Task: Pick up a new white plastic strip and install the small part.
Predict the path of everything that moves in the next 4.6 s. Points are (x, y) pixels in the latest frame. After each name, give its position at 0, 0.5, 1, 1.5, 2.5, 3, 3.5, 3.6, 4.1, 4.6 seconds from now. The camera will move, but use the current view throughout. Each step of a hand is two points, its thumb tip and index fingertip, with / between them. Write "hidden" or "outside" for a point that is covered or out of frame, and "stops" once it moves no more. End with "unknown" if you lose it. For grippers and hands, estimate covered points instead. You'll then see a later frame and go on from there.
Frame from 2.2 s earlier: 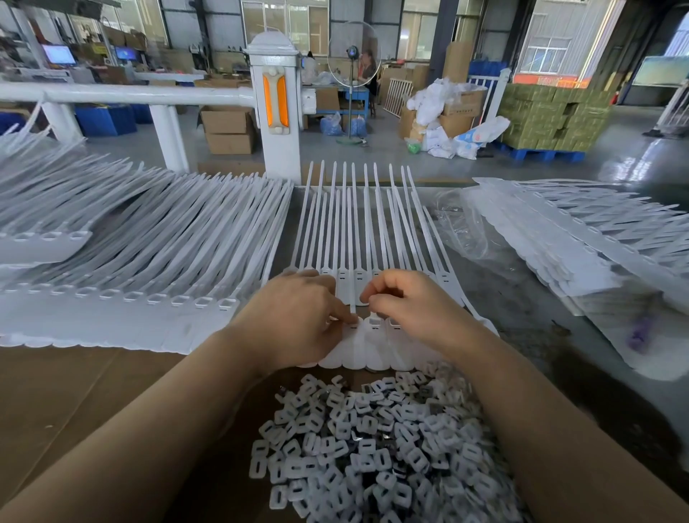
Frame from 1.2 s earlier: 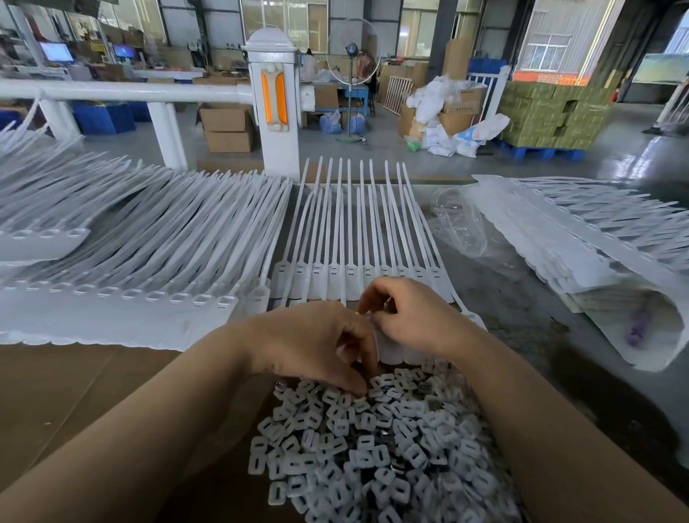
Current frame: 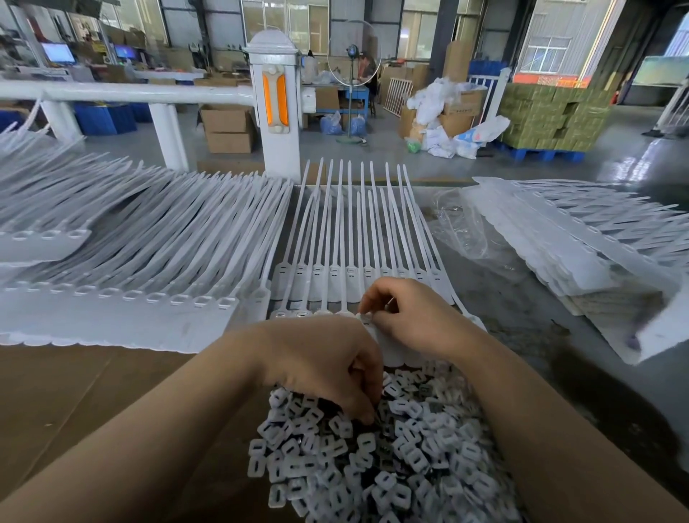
row of white plastic seal strips: (383, 341) (368, 334) stops
small metal clip: hidden (368, 319) (358, 304) (360, 296) (365, 312) (364, 319) (364, 319) (364, 319) (365, 319) hidden
left hand: (381, 416)/(381, 406) (372, 331)/(368, 326) (361, 305)/(354, 299) (343, 289)/(352, 292) (349, 315)/(350, 311) (349, 315)/(370, 309) (351, 315)/(368, 306) (353, 315)/(367, 304) (349, 317)/(365, 307) (384, 381)/(391, 371)
right hand: (369, 313)/(358, 312) (377, 297)/(362, 291) (358, 295)/(354, 302) (362, 290)/(358, 301) (369, 302)/(367, 307) (365, 311)/(368, 315) (373, 313)/(367, 315) (373, 315)/(367, 317) (373, 311)/(366, 311) (372, 300)/(367, 301)

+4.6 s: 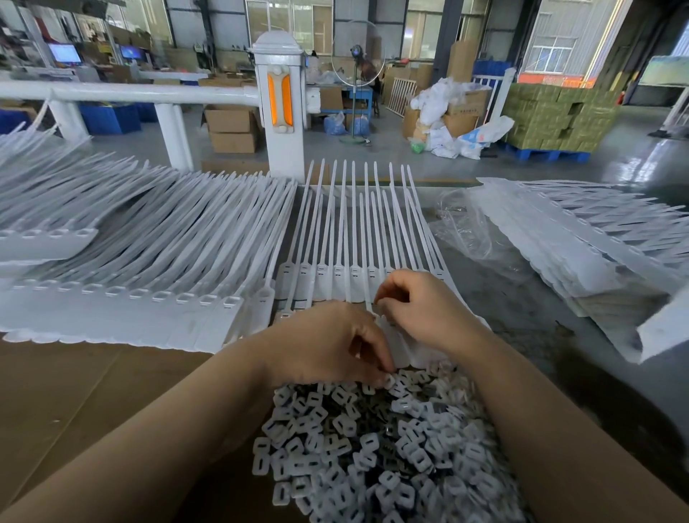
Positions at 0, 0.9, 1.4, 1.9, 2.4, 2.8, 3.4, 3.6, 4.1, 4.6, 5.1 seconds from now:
row of white plastic seal strips: (391, 339) (391, 339) (391, 339) (391, 339) (371, 340) (371, 340) (373, 341) (371, 341) (370, 342) (369, 341) (359, 341)
small white plastic cap: hidden (347, 312) (352, 328) (356, 333) (356, 333) (356, 333) hidden hidden hidden hidden hidden
left hand: (388, 381)/(396, 372) (358, 310)/(360, 311) (361, 316)/(362, 319) (365, 297)/(362, 305) (376, 308)/(369, 317) (372, 307)/(364, 319) (369, 309)/(378, 311) (367, 314)/(380, 316) (356, 312)/(378, 317) (348, 312)/(378, 316) (346, 307)/(367, 314)
right hand: (376, 301)/(372, 301) (357, 305)/(351, 293) (365, 292)/(364, 297) (375, 285)/(366, 290) (381, 280)/(371, 281) (380, 281)/(371, 283) (381, 280)/(373, 282) (378, 280)/(371, 281) (377, 282)/(369, 283) (377, 281)/(369, 283) (370, 286)/(361, 285)

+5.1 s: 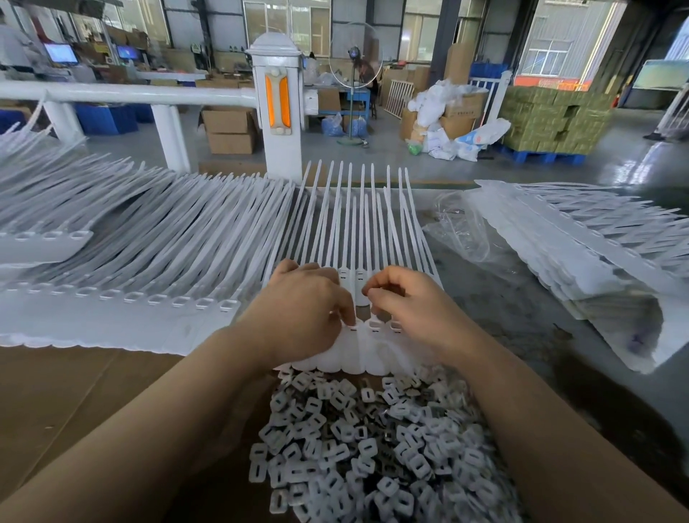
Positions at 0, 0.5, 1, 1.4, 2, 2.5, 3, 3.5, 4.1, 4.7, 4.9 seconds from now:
small metal clip: hidden hidden (377, 341) (355, 337) (353, 333) (353, 321) (358, 310) (358, 309) (361, 302) (367, 304) (368, 318)
left hand: (345, 310)/(365, 317) (383, 426)/(395, 414) (376, 350)/(373, 351) (354, 347)/(350, 343) (351, 338)/(348, 341) (353, 323)/(355, 337) (354, 303)/(352, 315) (361, 311)/(357, 321) (357, 299)/(356, 309) (362, 299)/(362, 311) (369, 308)/(363, 318)
right hand: (368, 288)/(360, 288) (373, 285)/(365, 290) (367, 287)/(362, 292) (353, 324)/(353, 327) (365, 325)/(365, 331) (351, 320)/(353, 317) (359, 303)/(357, 311) (360, 303)/(357, 301) (362, 299)/(359, 304) (389, 289)/(373, 280) (383, 296)/(365, 284)

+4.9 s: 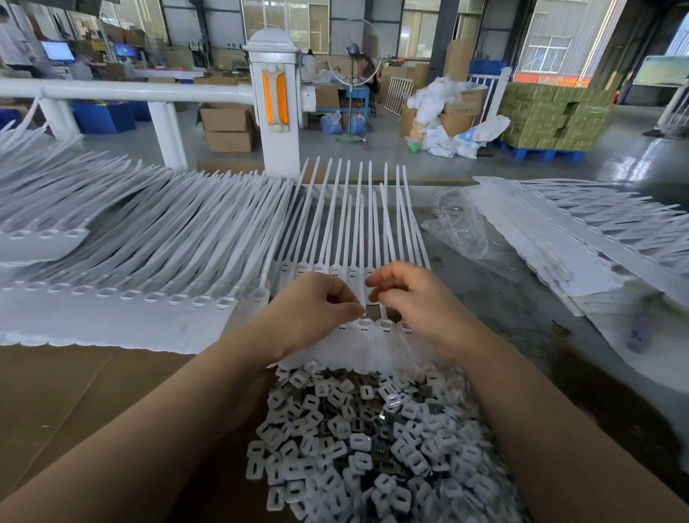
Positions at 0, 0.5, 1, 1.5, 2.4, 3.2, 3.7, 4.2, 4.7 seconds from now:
row of white plastic seal strips: (349, 342) (352, 345) (353, 345) (354, 345) (382, 340) (348, 341) (353, 344) stops
left hand: (366, 305)/(360, 315) (369, 315)/(360, 323) (370, 319)/(362, 316) (363, 318)/(371, 318) (373, 392)/(380, 382) (360, 296)/(360, 308) (368, 307)/(359, 315) (361, 316)/(368, 317) (364, 324)/(380, 321)

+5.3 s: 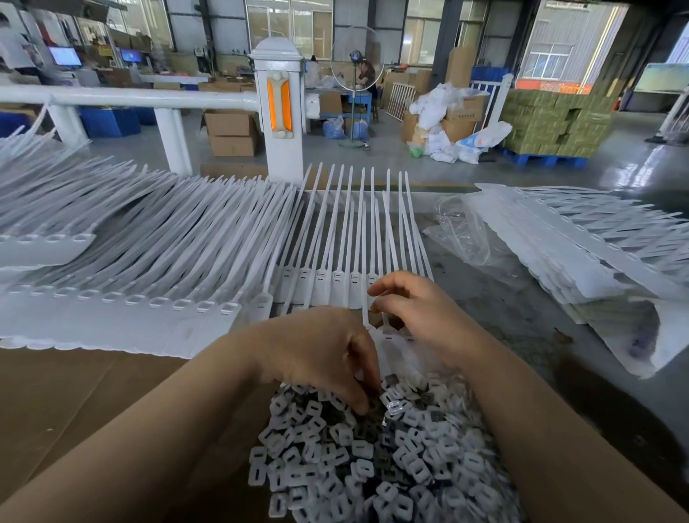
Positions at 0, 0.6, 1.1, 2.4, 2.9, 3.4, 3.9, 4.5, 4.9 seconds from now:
row of white plastic seal strips: (384, 347) (385, 344) (351, 348) (350, 354) (349, 354) (348, 354) (302, 337) (347, 350) (347, 350)
small metal clip: hidden hidden (363, 305) (378, 323) (375, 332) (375, 332) hidden hidden hidden
left hand: (374, 405)/(384, 391) (383, 415)/(381, 408) (358, 318)/(358, 314) (355, 322)/(351, 314) (351, 318)/(348, 312) (352, 319)/(350, 315) (415, 386)/(432, 370) (364, 297)/(367, 302) (362, 300)/(364, 304)
right hand: (375, 296)/(365, 290) (377, 295)/(367, 289) (368, 291)/(362, 294) (378, 313)/(381, 325) (371, 325)/(377, 332) (373, 320)/(373, 324) (378, 305)/(378, 307) (375, 292)/(374, 299) (366, 293)/(364, 300)

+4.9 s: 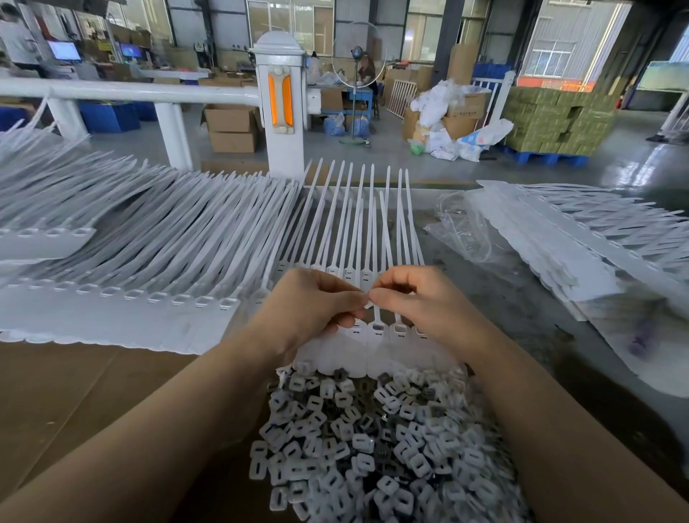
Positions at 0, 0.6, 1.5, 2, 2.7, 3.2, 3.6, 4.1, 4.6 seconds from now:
row of white plastic seal strips: (348, 346) (352, 348) (356, 352) (360, 354) (311, 339) (308, 335) (348, 349) stops
small white plastic cap: (369, 301) (375, 321) (377, 328) hidden hidden hidden hidden hidden hidden
left hand: (364, 296)/(365, 300) (368, 318)/(370, 317) (373, 325)/(381, 318) (374, 328)/(396, 318) (434, 391)/(443, 385) (422, 367)/(417, 366) (379, 316)/(376, 316) (364, 313)/(366, 299) (363, 311)/(367, 301)
right hand: (367, 289)/(365, 297) (377, 309)/(379, 315) (374, 327)/(381, 318) (378, 301)/(378, 305) (380, 301)/(383, 307) (382, 290)/(381, 297) (372, 291)/(368, 298) (368, 302)/(367, 308) (365, 298)/(365, 306)

